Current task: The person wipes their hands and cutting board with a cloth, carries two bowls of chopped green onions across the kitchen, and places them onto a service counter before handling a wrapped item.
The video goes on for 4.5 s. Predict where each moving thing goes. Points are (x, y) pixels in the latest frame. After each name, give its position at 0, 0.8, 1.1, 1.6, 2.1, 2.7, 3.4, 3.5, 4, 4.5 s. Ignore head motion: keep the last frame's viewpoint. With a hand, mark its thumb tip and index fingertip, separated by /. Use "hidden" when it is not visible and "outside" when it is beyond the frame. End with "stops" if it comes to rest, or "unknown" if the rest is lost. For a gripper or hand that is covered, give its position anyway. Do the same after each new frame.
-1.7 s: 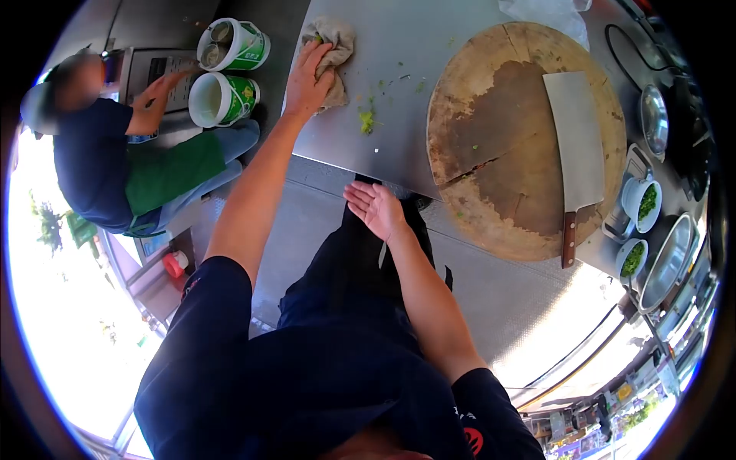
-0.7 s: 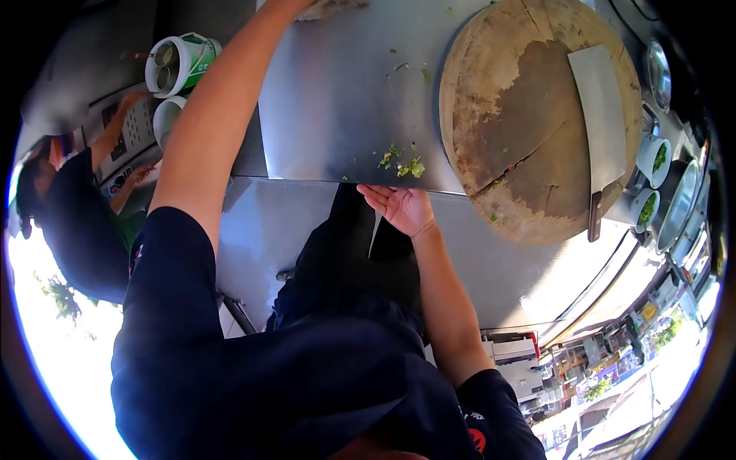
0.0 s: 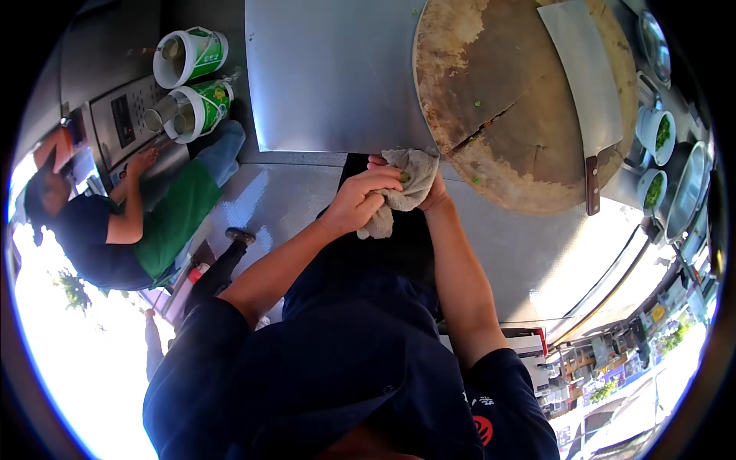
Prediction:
beige wiping cloth: (403, 184) (443, 206) (425, 203) (416, 93) (262, 100) hidden (619, 142) (622, 156) (622, 220) (631, 236)
round wooden cutting board with cleaver: (526, 92) (526, 92) (526, 92) (533, 80) (420, 63) (402, 63) stops
left hand: (377, 194)/(398, 185) (429, 204)/(441, 195) (407, 183)/(421, 167) (465, 62)/(423, 44) (297, 55)/(283, 42) unknown
right hand: (420, 144)/(387, 149) (454, 159)/(436, 153) (554, 217)/(548, 224) (637, 135)/(626, 132) (565, 118)/(551, 119) (550, 200)/(547, 212) (586, 174)/(572, 178) (593, 176)/(579, 178) (605, 194)/(596, 188) (623, 212)/(620, 221)

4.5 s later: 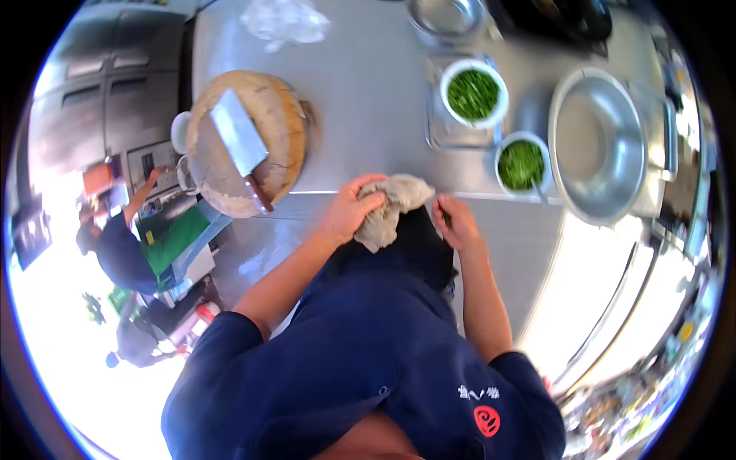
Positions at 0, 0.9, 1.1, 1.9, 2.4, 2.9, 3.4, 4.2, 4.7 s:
beige wiping cloth: (389, 207) (256, 51) (219, 76) (194, 151) (189, 160) (178, 149) (197, 136) (245, 43) (373, 87)
clear plastic bag with green scraps: (276, 23) (270, 16) (251, 25) (261, 87) (245, 106) (237, 101) (295, 113) (385, 142) (400, 139)
crumpled plastic bag with white label: (308, 22) (308, 22) (308, 22) (308, 22) (294, 23) (292, 54) (320, 152) (372, 195) (381, 207)
left hand: (384, 195)/(389, 180) (254, 27)/(258, 20) (216, 60)/(221, 54) (198, 145)/(192, 142) (193, 153)/(187, 151) (186, 138)/(180, 136) (208, 127)/(203, 104) (259, 52)/(251, 43) (366, 117)/(371, 98)
right hand: (442, 197)/(437, 207) (336, 96)/(335, 107) (252, 33)/(255, 43) (233, 95)/(234, 95) (296, 15)/(301, 7) (278, 56)/(276, 39) (287, 123)/(288, 106) (374, 163)/(384, 168) (391, 184)/(401, 192)

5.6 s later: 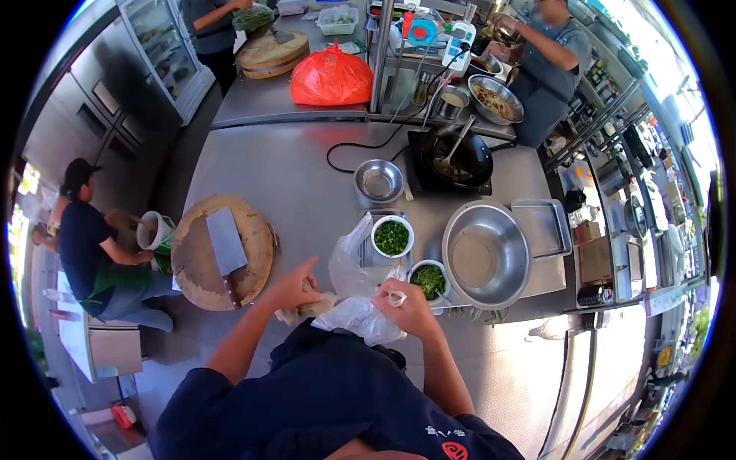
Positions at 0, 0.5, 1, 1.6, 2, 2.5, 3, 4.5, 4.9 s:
beige wiping cloth: (308, 307) (307, 313) (268, 293) (244, 335) (211, 351) (178, 347) (148, 326) (114, 229) (117, 216)
clear plastic bag with green scraps: (354, 262) (339, 280) (280, 257) (220, 306) (191, 320) (171, 316) (138, 303) (131, 213) (134, 216)
crumpled plastic bag with white label: (362, 319) (344, 324) (329, 298) (301, 313) (262, 323) (214, 332) (175, 298) (125, 237) (131, 251)
left hand: (319, 294)/(315, 274) (336, 303)/(340, 294) (278, 272)/(279, 263) (233, 317)/(231, 309) (200, 331)/(200, 326) (174, 327)/(175, 324) (142, 307)/(145, 307) (122, 234)/(134, 228) (116, 220)/(131, 205)
right hand: (377, 300)/(383, 299) (339, 301)/(338, 290) (347, 271)/(345, 264) (308, 279)/(304, 279) (258, 298)/(256, 299) (208, 307)/(208, 309) (166, 272)/(167, 275) (126, 221)/(128, 212) (134, 236)/(139, 235)

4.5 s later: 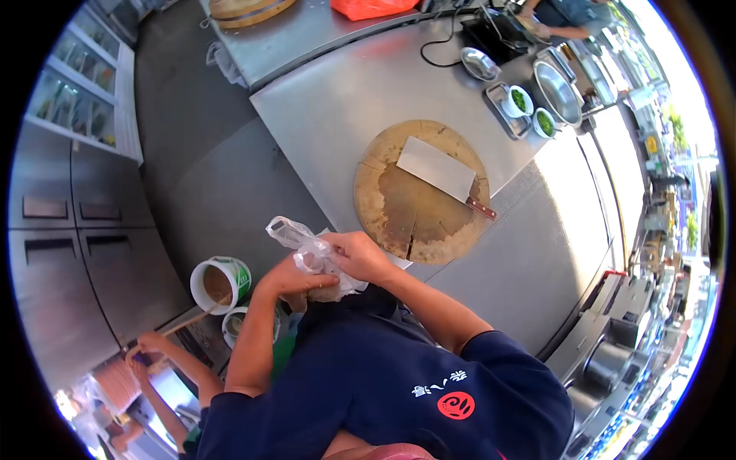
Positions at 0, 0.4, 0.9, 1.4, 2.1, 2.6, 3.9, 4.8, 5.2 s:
beige wiping cloth: (297, 299) (333, 256) (274, 217) (231, 186) (148, 108) (147, 59) (177, 29) (298, 92) (326, 173)
clear plastic bag with green scraps: (306, 247) (364, 226) (334, 226) (215, 142) (145, 60) outside hidden hidden hidden
crumpled plastic bag with white label: (343, 282) (380, 282) (355, 265) (242, 166) (190, 35) outside outside (210, 132) (249, 201)
left hand: (335, 283)/(330, 259) (346, 264)/(350, 215) (337, 241)/(339, 226) (201, 152)/(202, 150) (135, 67)/(137, 69) (137, 26)/(142, 19) outside (281, 73)/(293, 72) (304, 167)/(321, 173)
right hand: (333, 258)/(320, 243) (381, 255)/(383, 246) (349, 237)/(352, 234) (248, 136)/(251, 137) (188, 30)/(190, 27) outside outside (231, 141)/(233, 138) (274, 227)/(277, 223)

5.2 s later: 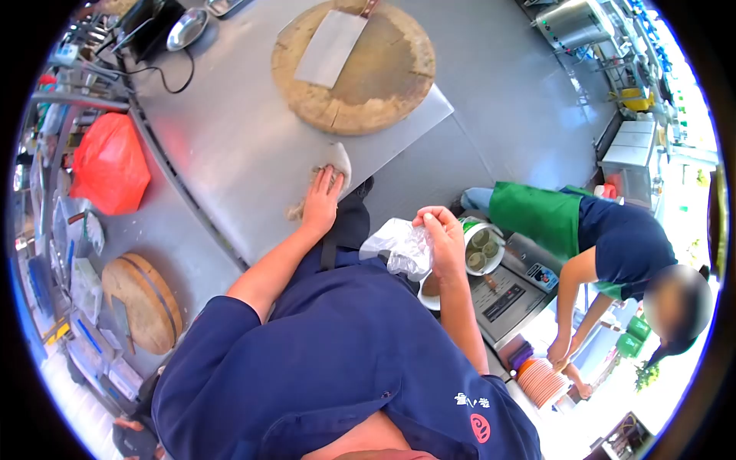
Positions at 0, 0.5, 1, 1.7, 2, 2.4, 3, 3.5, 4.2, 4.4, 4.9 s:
beige wiping cloth: (328, 175) (443, 124) (355, 91) outside (291, 12) (285, 13) stops
crumpled plastic bag with white label: (400, 247) (485, 140) (535, 66) outside outside outside outside outside outside outside outside
small pale plastic-wrapped item: hidden hidden hidden hidden (187, 18) (187, 18) (187, 18) (187, 18) outside outside outside
left hand: (333, 196)/(340, 175) (444, 118)/(451, 110) (407, 71)/(393, 64) outside outside outside outside outside outside outside outside
right hand: (427, 214)/(421, 211) (502, 114)/(497, 112) (535, 45)/(531, 46) outside outside outside outside outside outside outside outside

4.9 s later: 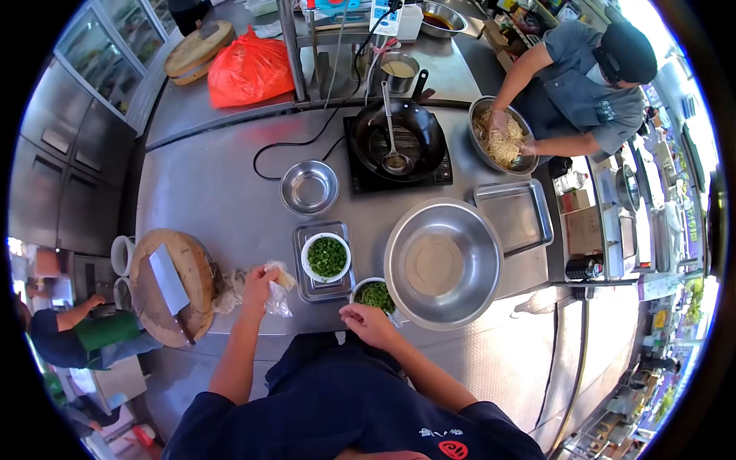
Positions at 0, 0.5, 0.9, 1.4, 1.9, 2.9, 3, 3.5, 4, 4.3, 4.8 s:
crumpled plastic bag with white label: (277, 301) (250, 282) (285, 290) (294, 279) (287, 304) (442, 390) (459, 389) (541, 384) (576, 400) (591, 395) (611, 399)
small pale plastic-wrapped item: (279, 274) (266, 241) (266, 241) (266, 241) (266, 241) (266, 241) (266, 241) hidden hidden hidden hidden
white bowl of chopped green onions: (327, 258) (327, 258) (325, 256) (329, 256) (327, 278) (479, 369) (492, 369) (550, 379) (578, 395) (593, 389) (607, 401)
white bowl of chopped greens with spoon: (374, 298) (374, 298) (374, 298) (374, 304) (383, 342) (496, 412) (507, 411) (542, 426) (554, 442) (578, 434) (590, 436)
left hand: (276, 271)/(278, 269) (254, 259)/(252, 255) (300, 264)/(300, 264) (307, 256)/(306, 258) (302, 279)/(299, 281) (468, 374)/(465, 373) (483, 373)/(478, 372) (554, 375)/(551, 376) (583, 395)/(582, 395) (598, 390)/(596, 391) (614, 399)/(612, 400)
right hand: (347, 318)/(343, 312) (338, 322)/(329, 320) (362, 332)/(360, 332) (378, 322)/(381, 315) (389, 361)/(390, 353) (488, 427)/(494, 419) (498, 425)/(503, 418) (533, 437)/(534, 433) (547, 451)/(547, 448) (571, 442)/(571, 440) (586, 442)/(583, 442)

